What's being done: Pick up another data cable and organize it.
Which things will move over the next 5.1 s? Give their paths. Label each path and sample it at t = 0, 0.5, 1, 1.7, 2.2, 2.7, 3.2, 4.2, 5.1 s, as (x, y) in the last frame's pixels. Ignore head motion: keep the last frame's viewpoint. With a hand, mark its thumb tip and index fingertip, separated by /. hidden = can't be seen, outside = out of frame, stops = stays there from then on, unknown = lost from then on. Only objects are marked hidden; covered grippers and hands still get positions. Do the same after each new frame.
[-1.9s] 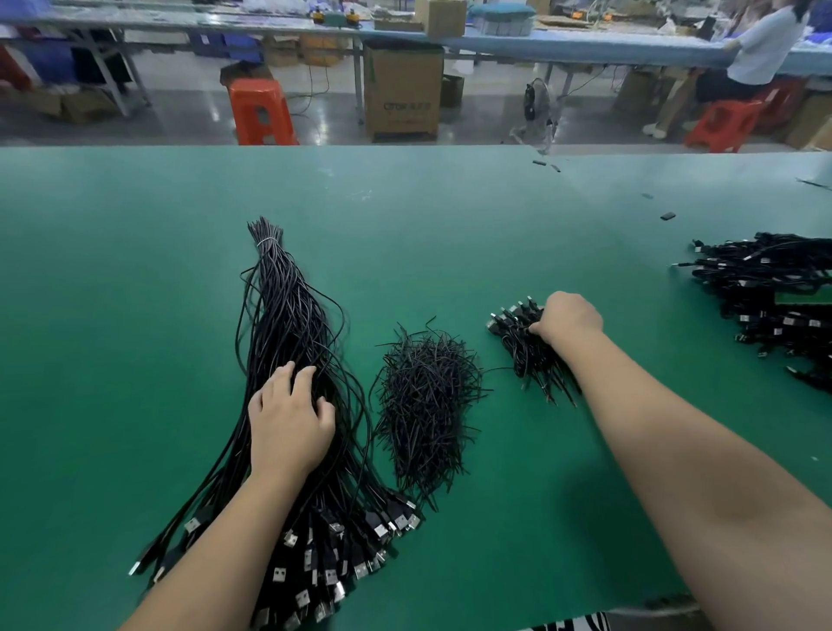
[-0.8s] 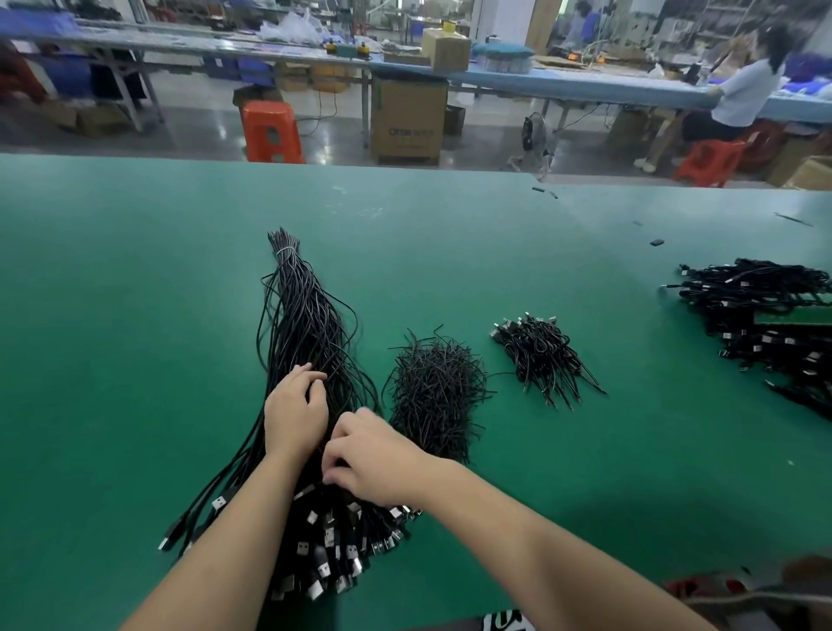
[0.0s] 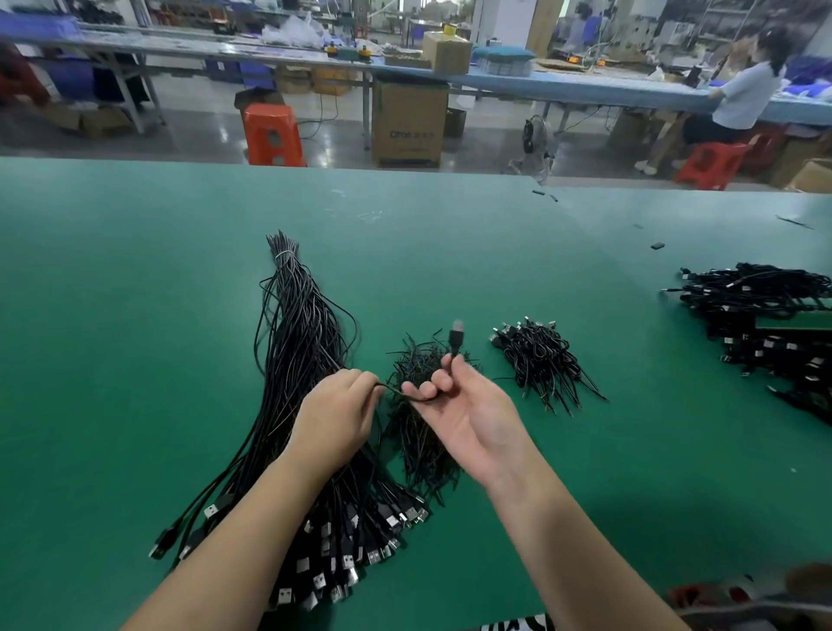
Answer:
black USB cable: (419, 396) (464, 370) (414, 390) (397, 373) (388, 393) (335, 361) (358, 370) (371, 405) (369, 367)
left hand: (378, 385)/(370, 394) (433, 446)/(416, 463) (421, 333)/(452, 349) (338, 348)/(367, 371) (372, 309)/(379, 337) (314, 318)/(317, 352) (367, 325)/(391, 316) (353, 320)/(393, 349) (331, 299)/(372, 299)
right hand: (448, 358)/(439, 364) (467, 352)/(453, 349) (443, 362)/(405, 364) (440, 366)/(445, 375) (397, 430)/(402, 440) (359, 424)/(365, 394) (359, 369)/(339, 367) (379, 397)/(399, 432) (394, 391)/(396, 423)

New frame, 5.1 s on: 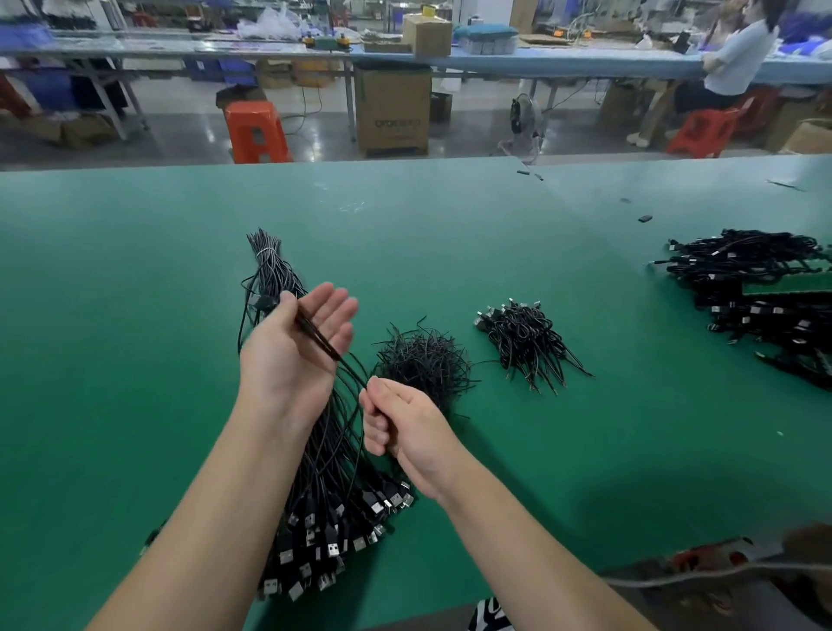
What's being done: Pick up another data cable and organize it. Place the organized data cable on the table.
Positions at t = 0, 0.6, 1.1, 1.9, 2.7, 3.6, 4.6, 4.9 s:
black USB cable: (338, 358) (383, 355) (379, 365) (365, 337) (410, 359) (401, 357) (439, 350) (437, 355)
left hand: (296, 292)/(337, 290) (378, 322)/(385, 351) (395, 362)/(403, 408) (363, 293)/(385, 311) (427, 340)/(447, 377) (423, 354)/(411, 363) (383, 441)/(366, 400) (373, 433)/(363, 383)
right hand: (366, 380)/(368, 412) (388, 358)/(389, 386) (419, 347)/(426, 371) (373, 383)/(376, 411) (394, 393)/(400, 361) (411, 378)/(410, 376) (437, 359)/(444, 388) (435, 364)/(445, 394)

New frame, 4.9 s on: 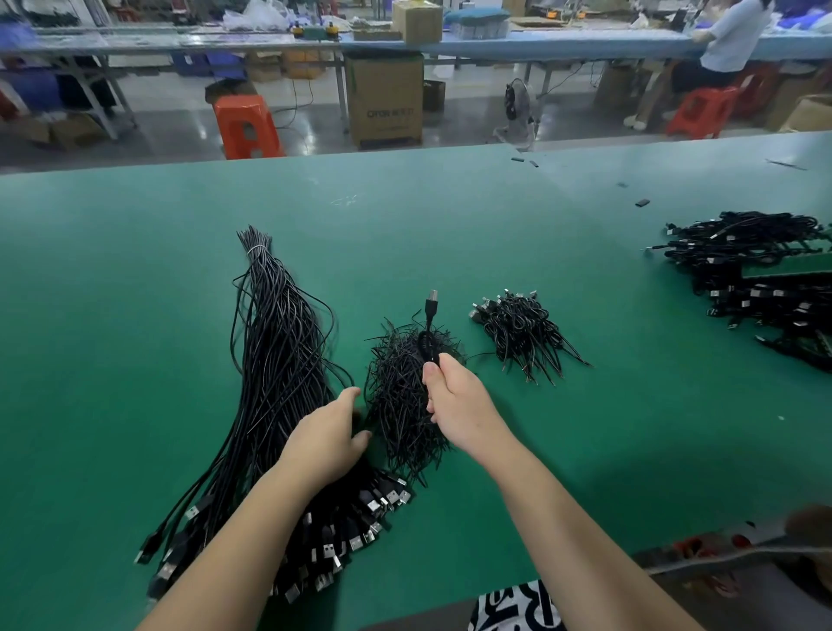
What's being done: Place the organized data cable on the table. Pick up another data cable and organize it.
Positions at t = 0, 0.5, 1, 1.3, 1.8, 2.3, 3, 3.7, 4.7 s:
black USB cable: (429, 350) (432, 353) (431, 353) (431, 349) (434, 352) (405, 355) (402, 359) (404, 363) (393, 374)
bundle of long black USB cables: (283, 409) (281, 410) (261, 412) stops
black twist tie: hidden hidden hidden hidden (357, 416) (351, 379) (390, 368) (398, 368) (390, 372)
left hand: (368, 430)/(357, 380) (347, 457)/(340, 405) (347, 429)/(332, 409) (371, 422)/(359, 422) (337, 425)/(333, 432) (335, 383)/(342, 392) (381, 377)/(385, 371) (376, 368)/(378, 370) (381, 368)/(393, 373)
right hand: (428, 359)/(439, 389) (430, 365)/(445, 393) (430, 365)/(439, 394) (432, 362)/(431, 389) (432, 362)/(439, 391) (409, 367)/(400, 389) (403, 368)/(397, 389) (400, 363)/(403, 383) (381, 383)/(400, 392)

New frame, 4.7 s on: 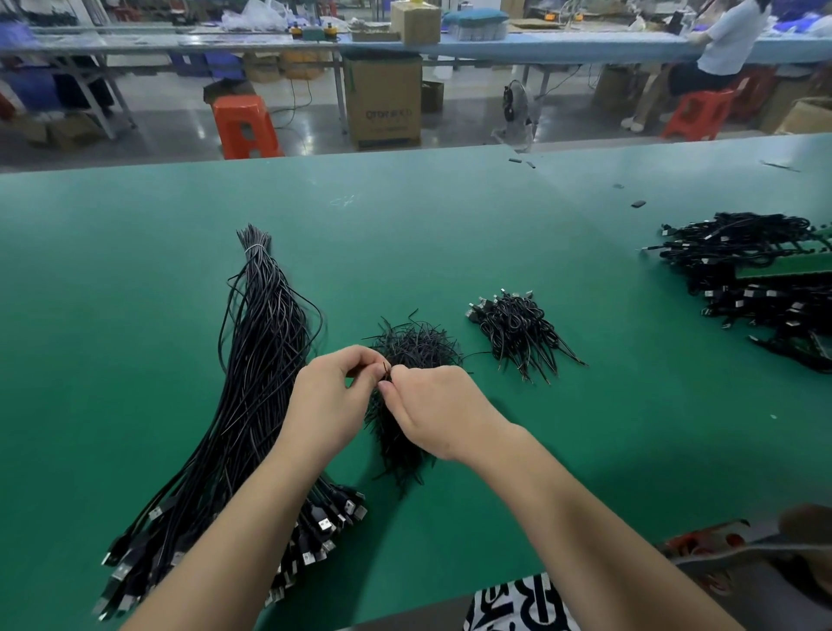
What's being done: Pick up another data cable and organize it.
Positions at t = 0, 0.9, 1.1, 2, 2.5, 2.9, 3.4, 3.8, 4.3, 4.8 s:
black USB cable: (389, 372) (385, 365) (386, 369) (402, 373) (401, 385) (401, 372) (411, 387) (389, 363) stops
black twist tie: (386, 371) (386, 373) (386, 377) (396, 371) (392, 376) (383, 363) (394, 370) (372, 356) (386, 371) (387, 365)
left hand: (377, 366)/(389, 371) (379, 369)/(385, 376) (377, 373)/(381, 377) (386, 374)/(387, 372) (387, 374)/(387, 374) (381, 368)/(381, 376) (386, 374)/(386, 376) (372, 357)/(370, 368) (375, 371)/(377, 375) (373, 363)/(377, 368)
right hand: (377, 381)/(396, 391) (389, 388)/(403, 395) (394, 392)/(399, 398) (392, 370)/(383, 379) (392, 372)/(379, 384) (400, 374)/(393, 350) (395, 359)/(395, 348) (387, 373)/(382, 359) (393, 365)/(394, 357) (390, 357)/(388, 369)

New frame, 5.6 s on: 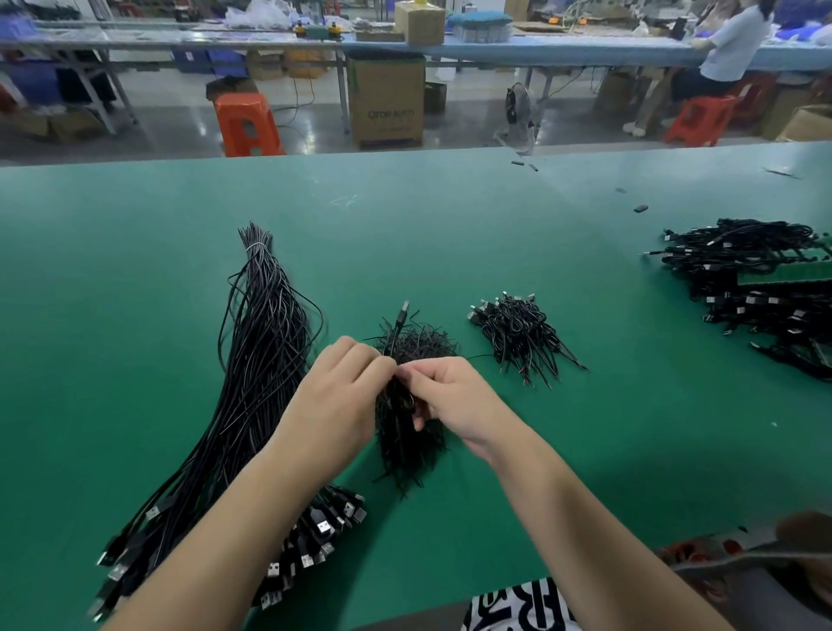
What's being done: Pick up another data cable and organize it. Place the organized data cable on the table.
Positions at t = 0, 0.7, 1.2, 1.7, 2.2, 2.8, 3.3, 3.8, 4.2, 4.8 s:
black USB cable: (394, 367) (408, 373) (512, 311) (527, 321) hidden hidden hidden hidden hidden hidden
black USB cable: hidden hidden hidden hidden hidden (303, 452) (352, 374) (421, 356) (456, 387) (367, 352)
left hand: (360, 375)/(381, 375) (400, 382)/(381, 359) (296, 389)/(275, 364) (291, 397)/(278, 371) (277, 386)/(270, 374) (272, 387)/(271, 374) (272, 383)/(264, 368) (373, 364)/(364, 374) (407, 436)/(391, 452) (374, 307)/(412, 320)
right hand: (393, 368)/(385, 393) (404, 387)/(400, 386) (500, 307)/(513, 313) (516, 307)/(543, 311) (363, 353)/(363, 356) (305, 434)/(311, 439) (364, 319)/(349, 377) (441, 266)/(427, 312) (489, 262)/(469, 285) (374, 332)/(374, 362)

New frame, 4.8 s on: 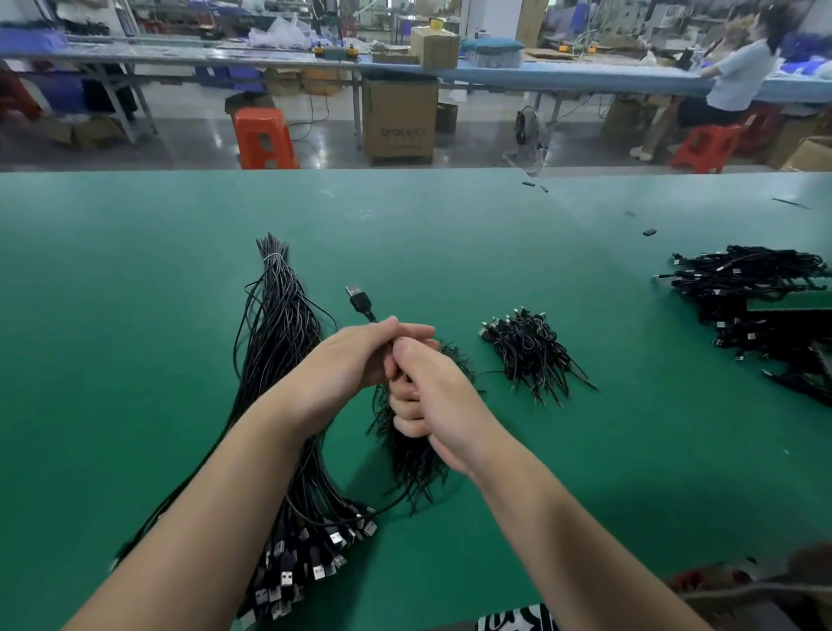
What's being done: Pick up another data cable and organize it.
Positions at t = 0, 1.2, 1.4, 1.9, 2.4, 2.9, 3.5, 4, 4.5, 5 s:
black USB cable: (389, 364) (379, 375) (366, 391) (377, 431) (335, 367) (361, 408) (344, 368) (369, 395) (385, 397) (384, 371)
left hand: (396, 321)/(432, 335) (356, 326)/(397, 336) (348, 310)/(370, 322) (382, 436)/(355, 476) (312, 315)/(348, 322) (362, 421)/(353, 450) (349, 331)/(380, 349) (384, 356)/(407, 388) (386, 374)/(396, 409) (405, 367)/(395, 372)
right hand: (396, 345)/(396, 375) (385, 383)/(390, 412) (380, 404)/(395, 428) (377, 416)/(384, 441) (374, 413)/(379, 442) (381, 385)/(383, 408) (366, 414)/(359, 441) (350, 429)/(358, 407) (367, 413)/(384, 403) (397, 396)/(394, 371)

